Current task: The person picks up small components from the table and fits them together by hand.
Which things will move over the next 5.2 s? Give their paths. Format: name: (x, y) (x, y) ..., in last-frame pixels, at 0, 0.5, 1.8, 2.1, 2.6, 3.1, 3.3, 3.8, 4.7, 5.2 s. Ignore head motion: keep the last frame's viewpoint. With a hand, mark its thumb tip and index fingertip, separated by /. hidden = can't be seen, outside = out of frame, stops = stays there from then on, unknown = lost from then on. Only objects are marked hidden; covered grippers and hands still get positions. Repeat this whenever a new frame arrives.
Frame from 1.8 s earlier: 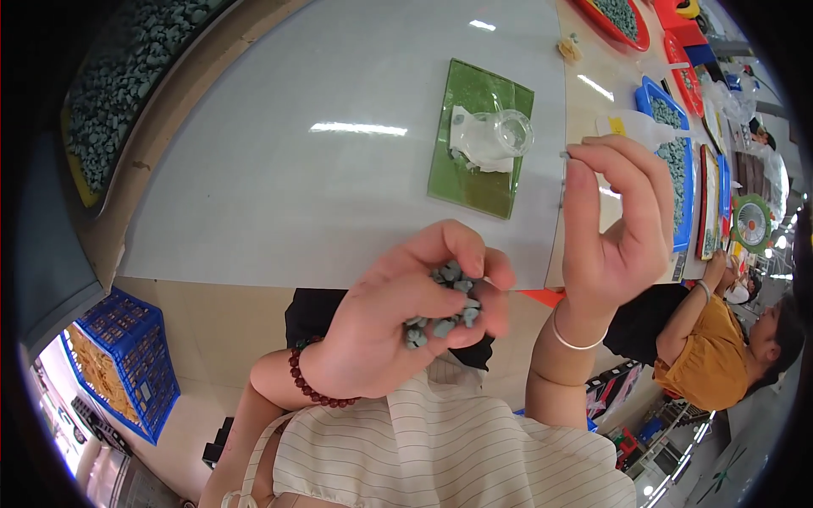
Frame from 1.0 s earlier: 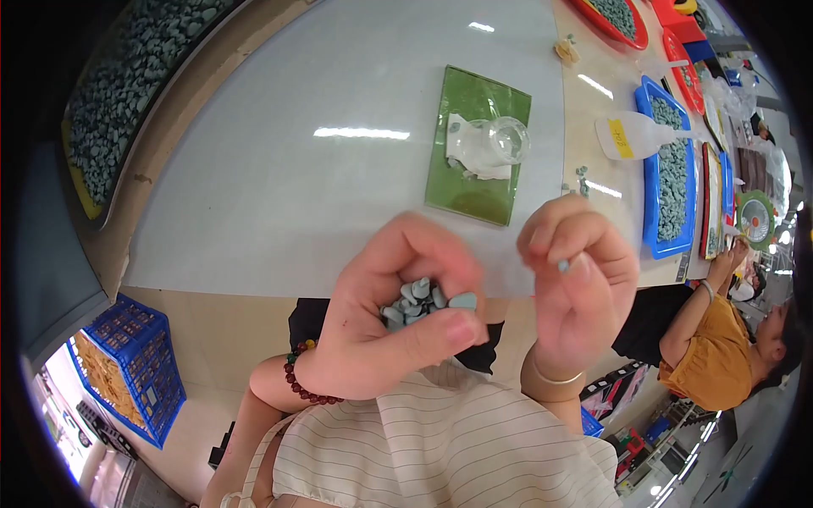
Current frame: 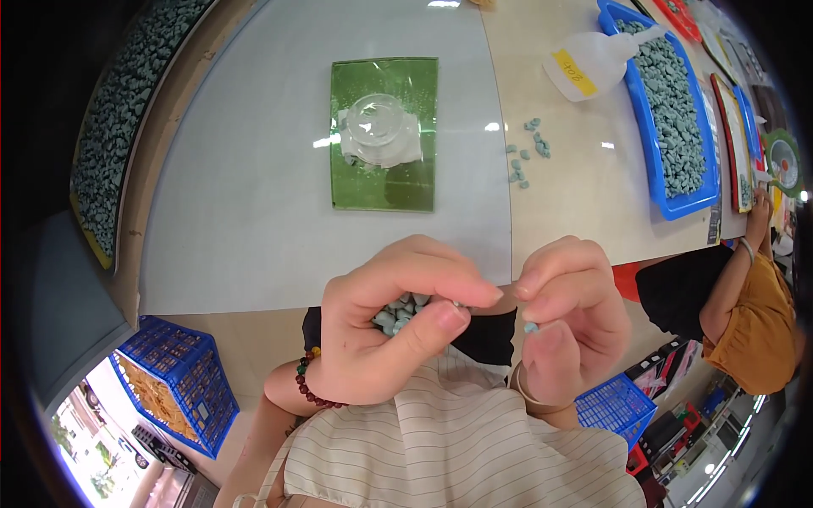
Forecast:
handful of gray-green components: (400, 314) (401, 345) (429, 329) (404, 341) (404, 326) (415, 325) (414, 330) (400, 336) (355, 352) (335, 332)
tiny gray-green piece: (530, 328) (497, 328) hidden hidden hidden hidden hidden hidden hidden hidden
tiny gray-green piece: hidden hidden hidden hidden hidden hidden hidden hidden (386, 138) (462, 358)
knobbly gray-green component: (459, 307) (487, 329) hidden hidden hidden hidden hidden hidden hidden hidden
left hand: (474, 322)/(448, 286) (479, 345)/(451, 331) (424, 244)/(424, 318) (395, 274)/(433, 332) (413, 294)/(438, 320) (466, 329)/(468, 326) (469, 334)/(470, 331) (458, 330)/(454, 327) (317, 347)/(390, 359) (397, 368)/(380, 318)
right hand: (523, 323)/(528, 310) (499, 321)/(509, 310) (623, 192)/(627, 177) (560, 172)/(560, 160) (565, 184)/(566, 176) (495, 321)/(488, 325) (491, 328)/(490, 326) (482, 324)/(489, 314) (422, 144)/(399, 132) (455, 352)/(455, 337)

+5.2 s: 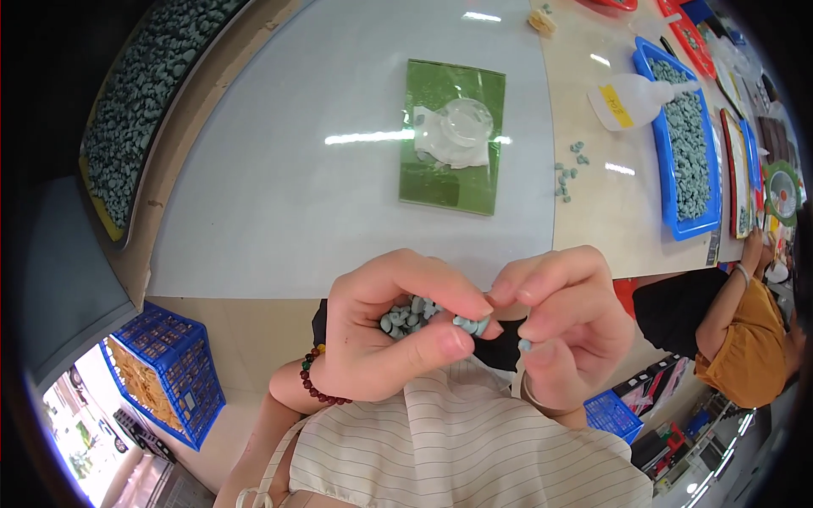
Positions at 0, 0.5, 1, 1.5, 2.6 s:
handful of gray-green components: (408, 317) (438, 334) (426, 352) (478, 322) (462, 341)
knobbly gray-green component: (470, 325) (511, 334) (518, 341) (537, 355) (526, 353)
left hand: (477, 353)/(452, 306) (509, 357)/(485, 322) (506, 353)/(500, 335) (523, 344)/(532, 326) (519, 377)/(528, 346)
right hand: (514, 341)/(522, 326) (523, 329)/(537, 319) (524, 333)/(540, 333) (511, 353)/(536, 327) (524, 345)/(540, 337)

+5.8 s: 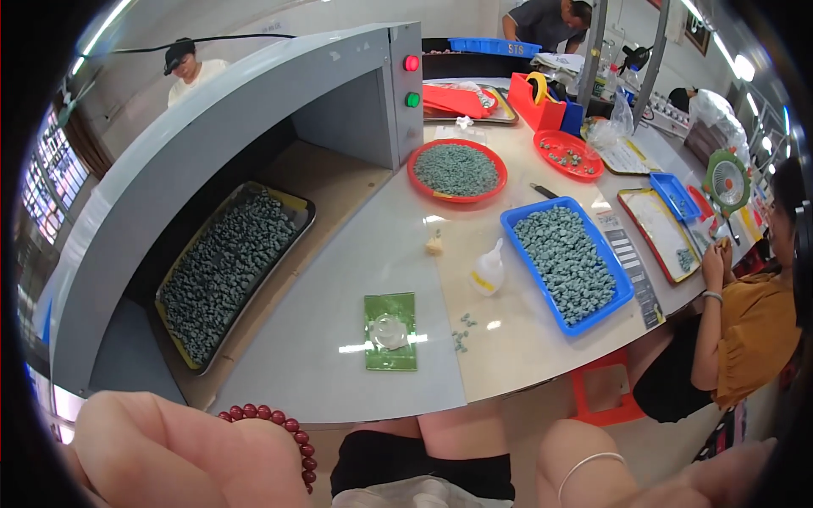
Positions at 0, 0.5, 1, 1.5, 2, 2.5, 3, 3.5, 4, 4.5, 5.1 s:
handful of gray-green components: hidden hidden hidden (366, 415) (403, 405) (421, 425) (409, 428) (397, 430) (385, 432) (369, 435) hidden
tiny gray-green piece: hidden hidden hidden hidden hidden (454, 405) (454, 408) (449, 410) (419, 327) (408, 326) (434, 434)
knobbly gray-green component: hidden hidden hidden hidden hidden hidden hidden hidden hidden (388, 429) (422, 435)

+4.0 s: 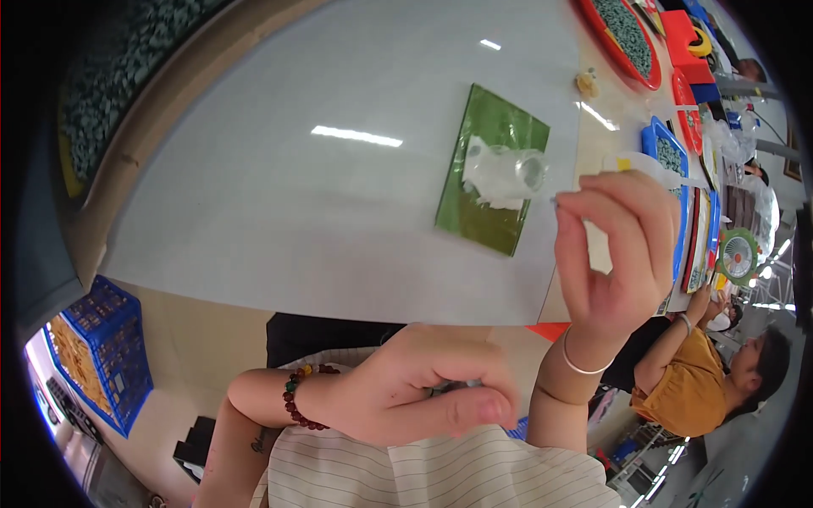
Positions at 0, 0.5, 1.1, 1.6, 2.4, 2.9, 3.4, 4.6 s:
handful of gray-green components: (452, 386) (422, 389) hidden hidden hidden hidden hidden (459, 361)
tiny gray-green piece: (554, 199) (539, 188) (524, 398) hidden hidden hidden hidden hidden
knobbly gray-green component: hidden (472, 394) (508, 399) (524, 397) (668, 270) hidden hidden hidden
left hand: (499, 394)/(515, 392) (476, 416)/(506, 379) (497, 418)/(497, 395) (517, 420)/(516, 398) (524, 424)/(508, 437) unknown
right hand: (570, 208)/(581, 198) (562, 202)/(572, 192) (514, 382)/(533, 379) (518, 392)/(536, 392) (656, 277)/(675, 267) (629, 271)/(636, 258) (593, 223)/(598, 212) (520, 355)/(533, 350)

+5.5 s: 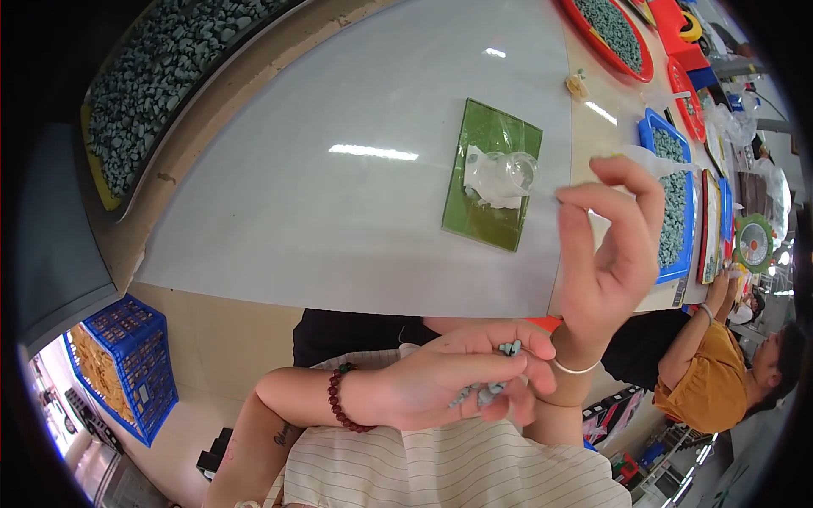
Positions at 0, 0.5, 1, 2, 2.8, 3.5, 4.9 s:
handful of gray-green components: (488, 385) (496, 347) (503, 350) (482, 351) (479, 363) hidden (489, 346)
tiny gray-green piece: (559, 201) (590, 327) (597, 361) (553, 353) hidden hidden hidden
knobbly gray-green component: hidden (519, 339) (541, 356) (541, 351) (548, 357) (539, 376) (596, 328)
left hand: (522, 351)/(545, 357) (526, 343)/(540, 334) (549, 360)/(548, 345) (532, 369)/(518, 343) (532, 371)/(533, 350) (515, 385)/(525, 373) (540, 348)/(531, 359)
right hand: (569, 211)/(571, 198) (594, 325)/(583, 318) (597, 355)/(590, 349) (541, 345)/(555, 340) (533, 352)/(566, 352) (532, 390)/(571, 389) (569, 326)/(603, 306)

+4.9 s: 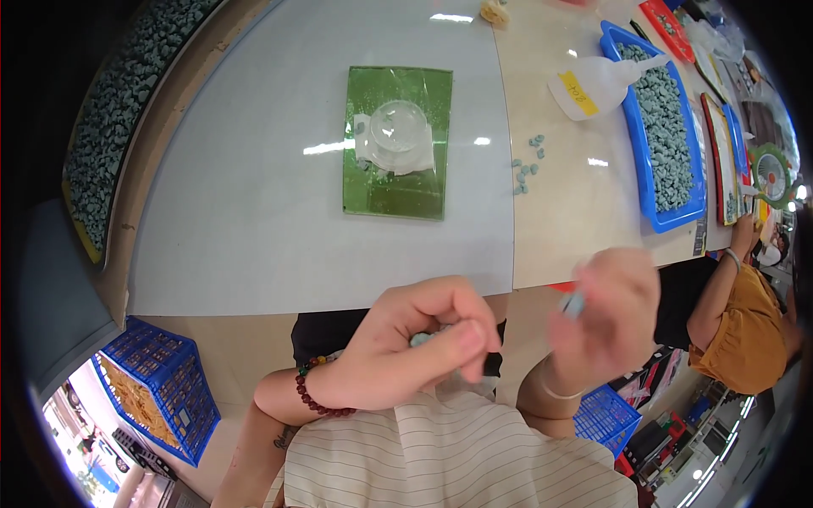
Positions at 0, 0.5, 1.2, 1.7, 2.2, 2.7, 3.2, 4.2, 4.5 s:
handful of gray-green components: (420, 339) (409, 333) (385, 355) (402, 335) (392, 355) (383, 355) (381, 355) (374, 346) (364, 332)
left hand: (482, 339)/(485, 350) (409, 271)/(428, 302) (450, 350)/(448, 343) (438, 323)/(443, 317) (435, 350)/(423, 345) (428, 344)/(420, 346) (428, 346)/(417, 345) (356, 304)/(389, 331) (354, 269)/(376, 292)
right hand: (541, 302)/(575, 274) (565, 179)/(567, 163) (572, 199)/(579, 190) (484, 322)/(492, 305) (474, 351)/(482, 347) (462, 353)/(473, 348) (460, 350)/(473, 348) (477, 340)/(492, 342) (496, 305)/(516, 307)

